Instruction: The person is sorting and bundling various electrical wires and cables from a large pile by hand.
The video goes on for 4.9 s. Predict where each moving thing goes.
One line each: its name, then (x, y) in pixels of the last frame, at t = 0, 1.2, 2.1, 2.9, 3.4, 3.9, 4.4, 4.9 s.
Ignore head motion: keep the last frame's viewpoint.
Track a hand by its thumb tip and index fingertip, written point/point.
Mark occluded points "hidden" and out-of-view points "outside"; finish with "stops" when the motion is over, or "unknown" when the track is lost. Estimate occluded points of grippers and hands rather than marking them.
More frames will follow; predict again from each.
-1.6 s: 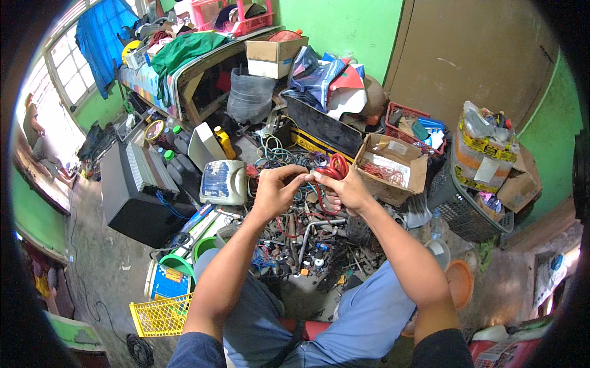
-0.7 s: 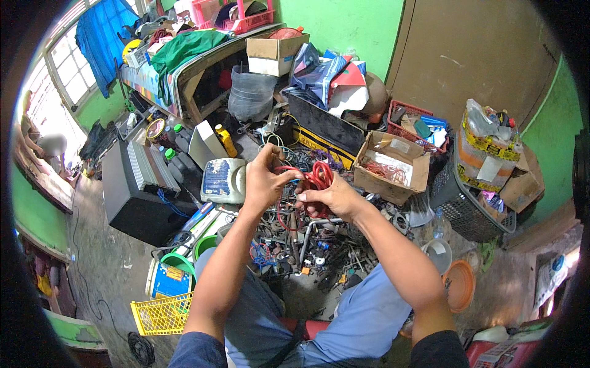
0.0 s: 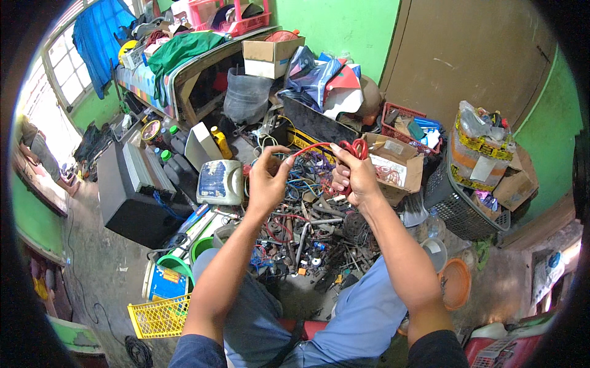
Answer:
coiled red cable: (353, 160) (329, 169) (367, 160) (326, 186) (317, 197) (319, 196) (343, 170) (343, 159)
left hand: (290, 160)/(287, 157) (313, 183)/(316, 171) (325, 202)/(314, 202) (298, 195)/(294, 183) (301, 188)/(291, 180) (306, 188)/(292, 178) (295, 163)/(288, 165) (295, 165)/(297, 149)
right hand: (333, 148)/(340, 159) (318, 150)/(320, 160) (352, 143)/(355, 153) (307, 188)/(317, 199) (299, 200)/(300, 199) (305, 203)/(297, 191) (325, 164)/(329, 167) (327, 151)/(331, 156)

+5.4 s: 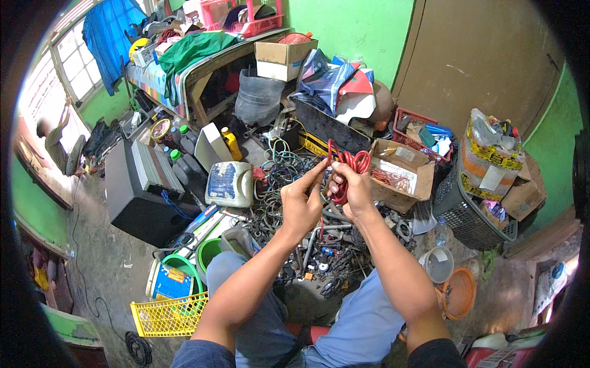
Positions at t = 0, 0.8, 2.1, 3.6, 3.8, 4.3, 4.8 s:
coiled red cable: (348, 171) (338, 171) (380, 165) (338, 200) (337, 196) (362, 168) (338, 179)
left hand: (319, 179)/(324, 161) (310, 185)/(315, 161) (337, 216)/(334, 210) (318, 191)/(298, 192) (318, 188)/(297, 189) (303, 167)/(299, 167) (297, 170)/(299, 167)
right hand: (335, 160)/(335, 164) (326, 163)/(326, 162) (375, 149)/(374, 153) (320, 212)/(312, 194) (318, 205)/(314, 191) (344, 165)/(345, 165) (317, 173)/(325, 180)

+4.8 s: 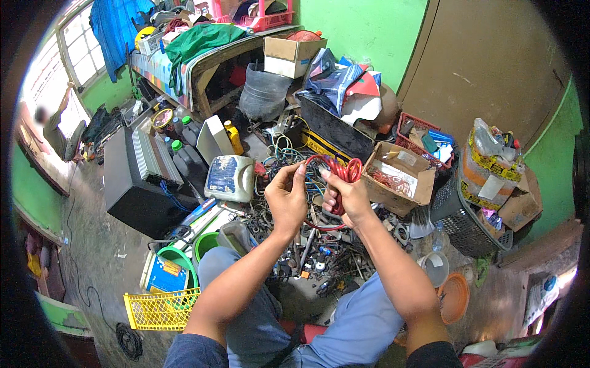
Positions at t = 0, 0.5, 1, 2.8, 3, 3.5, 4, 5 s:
coiled red cable: (344, 178) (336, 181) (344, 174) (338, 177) (339, 177) (365, 169) (393, 192) (386, 201)
left hand: (304, 168)/(306, 165) (321, 186)/(327, 167) (334, 190)/(327, 191) (314, 190)/(318, 175) (313, 200)/(322, 179) (364, 206)/(351, 159) (386, 215)/(383, 172) (375, 208)/(375, 194)
right hand: (323, 172)/(331, 179) (330, 165)/(325, 173) (328, 167)/(329, 167) (323, 173)/(326, 172) (323, 175)/(323, 174) (359, 157)/(358, 158) (380, 189)/(378, 177) (392, 214)/(393, 189)

